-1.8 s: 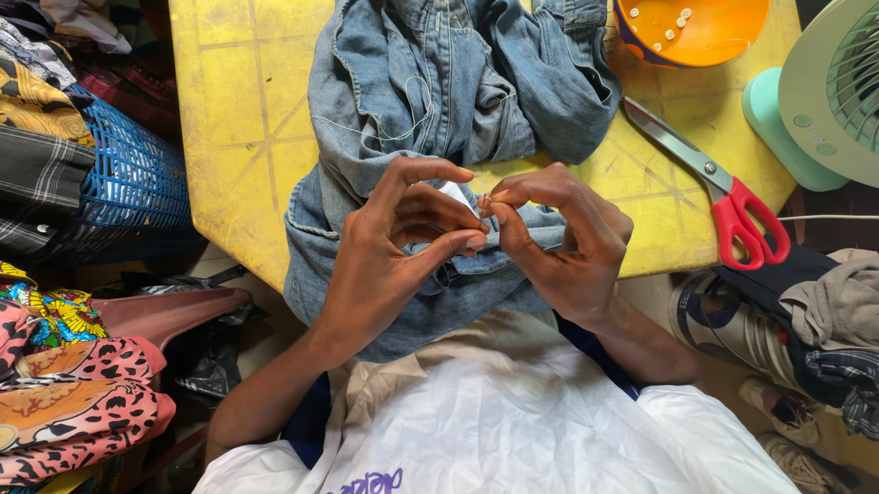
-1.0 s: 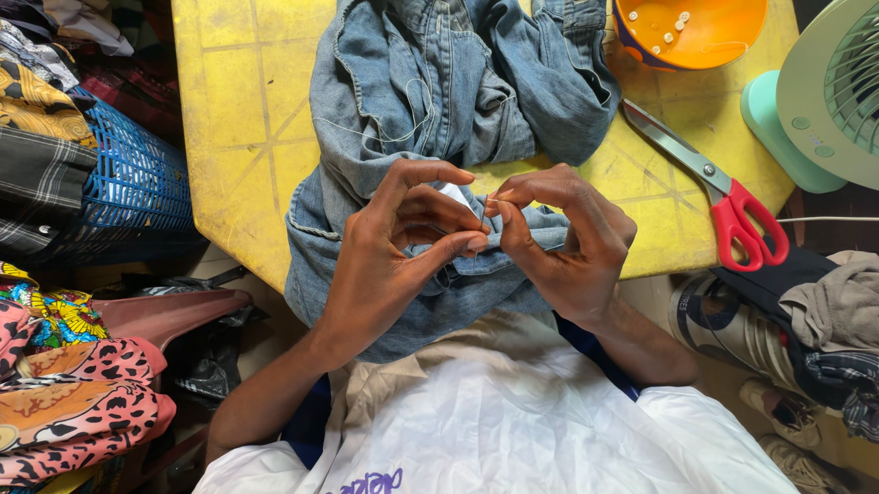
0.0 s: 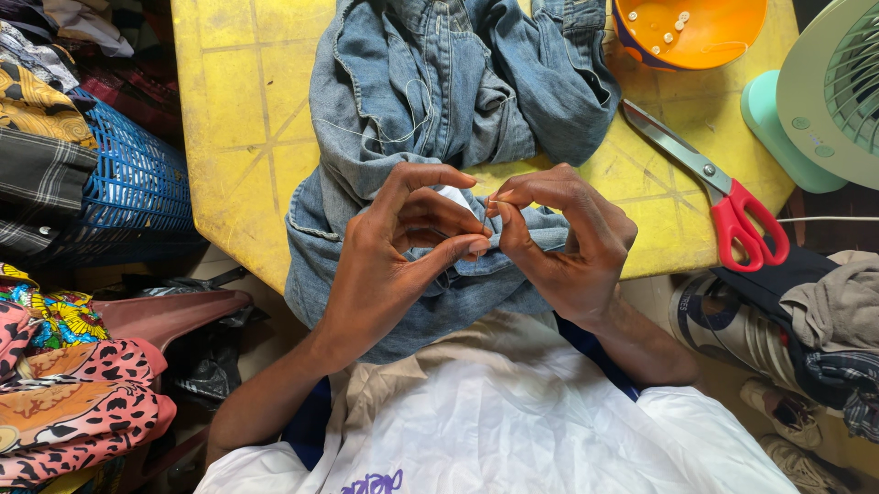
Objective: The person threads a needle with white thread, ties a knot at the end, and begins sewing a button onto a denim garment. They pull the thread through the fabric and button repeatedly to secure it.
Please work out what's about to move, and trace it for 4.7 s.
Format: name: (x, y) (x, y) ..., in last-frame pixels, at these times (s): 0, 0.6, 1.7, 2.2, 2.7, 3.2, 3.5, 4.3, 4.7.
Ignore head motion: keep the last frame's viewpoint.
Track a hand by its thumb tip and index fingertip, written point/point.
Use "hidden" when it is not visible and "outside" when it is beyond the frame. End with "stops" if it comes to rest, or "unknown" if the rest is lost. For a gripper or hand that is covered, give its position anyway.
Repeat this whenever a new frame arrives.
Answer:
left hand: (482, 246)/(465, 178) (482, 249)/(466, 182) (465, 227)/(463, 195) (454, 223)/(454, 201) (463, 221)/(467, 190) (476, 238)/(467, 161) (476, 239)/(469, 167) (478, 241)/(466, 165) (458, 228)/(453, 159)
right hand: (500, 208)/(512, 192) (497, 210)/(512, 192) (491, 204)/(498, 196) (478, 232)/(484, 197) (491, 220)/(497, 207) (495, 215)/(504, 210) (494, 217)/(503, 212) (493, 218)/(499, 210) (492, 212)/(490, 196)

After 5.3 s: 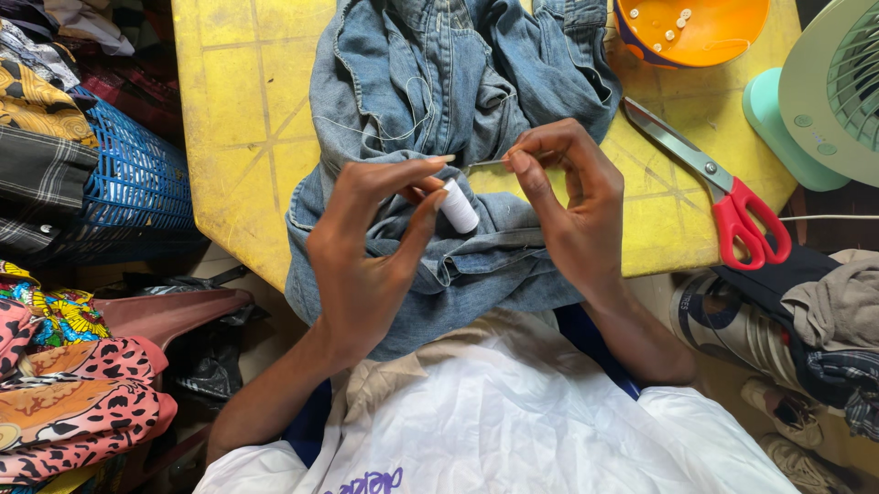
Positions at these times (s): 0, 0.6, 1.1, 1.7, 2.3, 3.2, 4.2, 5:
white thread spool: (457, 207) (447, 216) (461, 194) (481, 169) (484, 171) (487, 168) stops
sewing needle: (490, 162) (377, 179) hidden hidden hidden hidden hidden hidden
strand of white thread: (467, 169) (408, 191) (438, 207) (436, 205) (479, 202) (470, 193) (467, 183) (446, 189)
left hand: (440, 199)/(431, 168) (411, 198)/(344, 150) (400, 186)/(388, 171) (405, 181)/(393, 159) (448, 240)/(464, 216) (462, 186)/(450, 152) (454, 175)/(441, 130) (388, 150)/(362, 135)
right hand: (516, 160)/(519, 161) (467, 213)/(464, 207) (478, 234)/(474, 218) (499, 215)/(504, 200) (494, 203)/(496, 188) (496, 206)/(491, 188) (498, 214)/(490, 195) (495, 213)/(489, 196)

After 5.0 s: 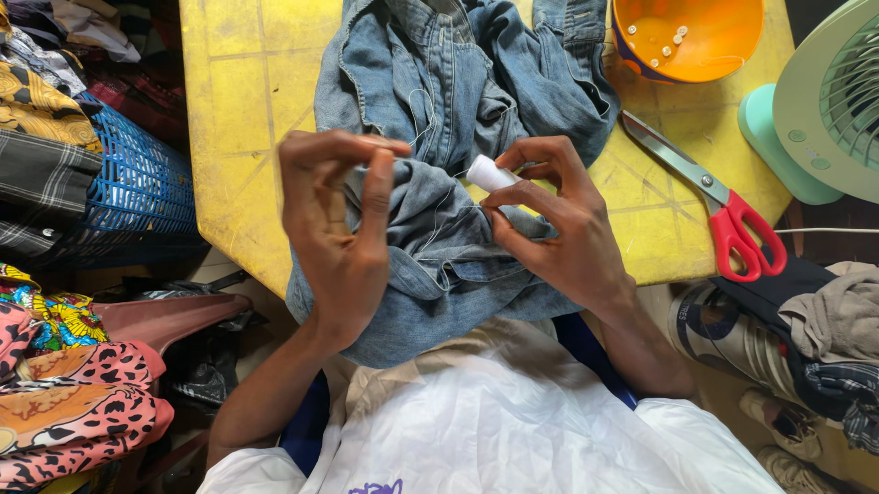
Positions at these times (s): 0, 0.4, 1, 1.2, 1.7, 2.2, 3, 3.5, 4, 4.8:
white thread spool: (492, 176) (491, 175) (503, 168) (502, 169) (509, 183) (523, 173) (530, 181) (530, 199) (544, 205) (550, 190)
sewing needle: hidden hidden hidden hidden (461, 173) (454, 175) (457, 168) (465, 176) (477, 197) (506, 183)
strand of white thread: (446, 198) (466, 193) (472, 186) (467, 185) (469, 173) (468, 178) (475, 178) (474, 171) (477, 200) (452, 200)
left hand: (390, 159)/(366, 144) (457, 185)/(458, 140) (478, 216)/(446, 148) (472, 209)/(462, 185) (442, 186)/(437, 180) (443, 186)/(435, 186) (441, 182)/(430, 181) (449, 191)/(440, 180) (461, 209)/(455, 194) (437, 184)/(426, 179)
right hand: (495, 221)/(489, 205) (495, 219)/(487, 201) (494, 211)/(491, 193) (495, 211)/(490, 192) (505, 200)/(497, 156) (497, 195)/(516, 155) (505, 183)/(505, 161) (487, 194)/(484, 177) (490, 203)/(497, 189) (523, 178)/(520, 174)

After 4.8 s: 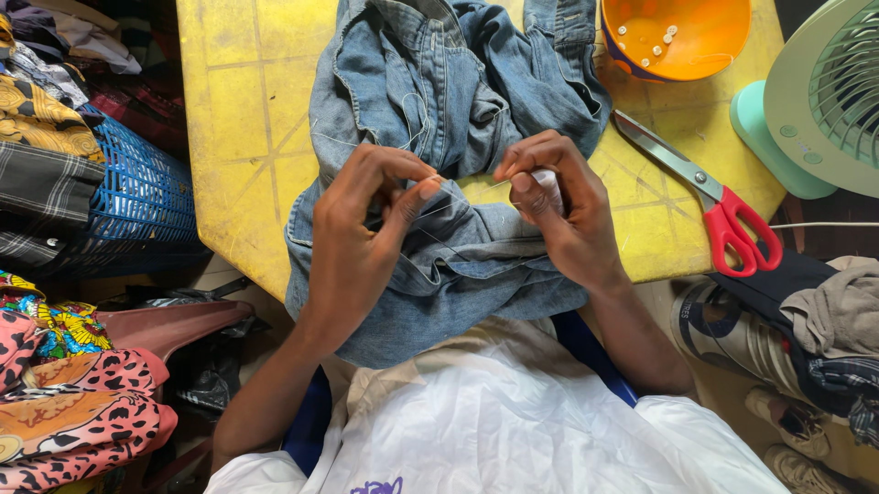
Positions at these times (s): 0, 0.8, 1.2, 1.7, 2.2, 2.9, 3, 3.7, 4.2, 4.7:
white thread spool: (545, 189) (559, 206) (566, 203) (591, 209) (563, 203) (538, 195) (536, 194) (494, 198) (488, 182) (488, 182)
sewing needle: (501, 182) (537, 175) (543, 174) (589, 155) (543, 169) (492, 184) (490, 191) (475, 183) (471, 199) (479, 192)
strand of white thread: (448, 200) (507, 169) (514, 172) (496, 171) (531, 193) (488, 213) (471, 202) (471, 190) stops
left hand: (432, 184)/(422, 180) (398, 225)/(457, 158) (449, 227)/(463, 176) (421, 192)/(439, 138) (448, 221)/(460, 185) (507, 223)/(477, 168) (499, 216)/(479, 181) (463, 195)/(453, 186) (460, 189)/(457, 169) (450, 195)/(460, 163)
right hand: (518, 177)/(516, 173) (558, 174)/(556, 168) (574, 166)/(570, 169) (615, 159)/(603, 157) (557, 162)/(549, 161) (505, 193)/(507, 185) (501, 194)/(506, 183) (482, 194)/(491, 184) (483, 211)/(484, 193) (488, 203)/(492, 189)

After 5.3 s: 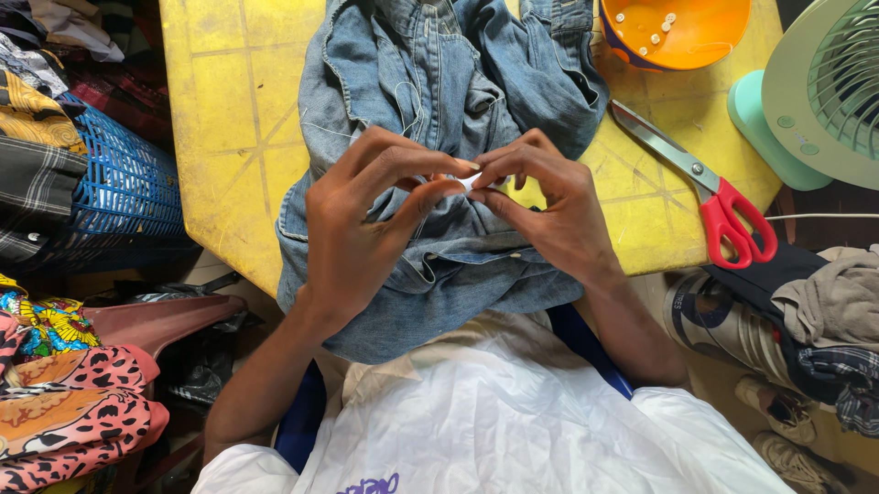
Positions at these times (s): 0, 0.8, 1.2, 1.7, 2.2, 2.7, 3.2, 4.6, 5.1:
sewing needle: (464, 192) (500, 196) (494, 237) (477, 193) (488, 192) (488, 227) (473, 203) (499, 195) (519, 173)
strand of white thread: (464, 187) (476, 210) (478, 254) (465, 242) (467, 248) (475, 247) (460, 231) (474, 223) (472, 191)
left hand: (455, 191)/(456, 166) (426, 169)/(447, 142) (470, 210)/(476, 191) (458, 189)/(467, 174) (433, 182)/(469, 145) (464, 199)/(484, 180) (460, 189)/(475, 165) (449, 176)/(441, 142) (464, 206)/(456, 190)
right hand: (477, 200)/(479, 183) (518, 193)/(529, 181) (514, 233)/(519, 218) (490, 197)/(493, 184) (504, 189)/(514, 175) (500, 227)/(512, 216) (483, 206)/(487, 192) (517, 194)/(530, 183) (531, 177)/(550, 168)

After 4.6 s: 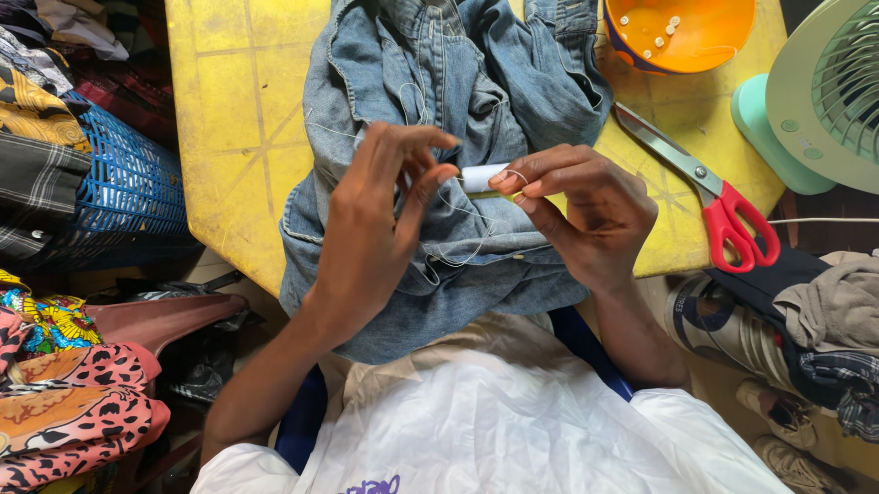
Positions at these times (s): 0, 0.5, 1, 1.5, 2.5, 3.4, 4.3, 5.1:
sewing needle: (503, 196) (523, 174) (530, 162) (499, 189) (488, 199) (492, 206) (488, 199) (493, 197)
strand of white thread: (477, 224) (476, 192) (399, 285) (389, 270) (472, 205) (449, 230) (475, 202) (494, 233)
left hand: (453, 177)/(445, 143) (467, 207)/(459, 191) (334, 316)/(351, 301) (290, 257)/(254, 206) (459, 222)/(455, 201) (419, 251)/(413, 219) (472, 211)/(467, 167) (475, 246)/(469, 206)
right hand: (520, 195)/(534, 184) (534, 178)/(553, 170) (540, 164)/(551, 154) (515, 186)/(525, 175) (506, 203)/(517, 189) (506, 206)/(516, 192) (499, 198)/(496, 175) (505, 202)/(503, 181)

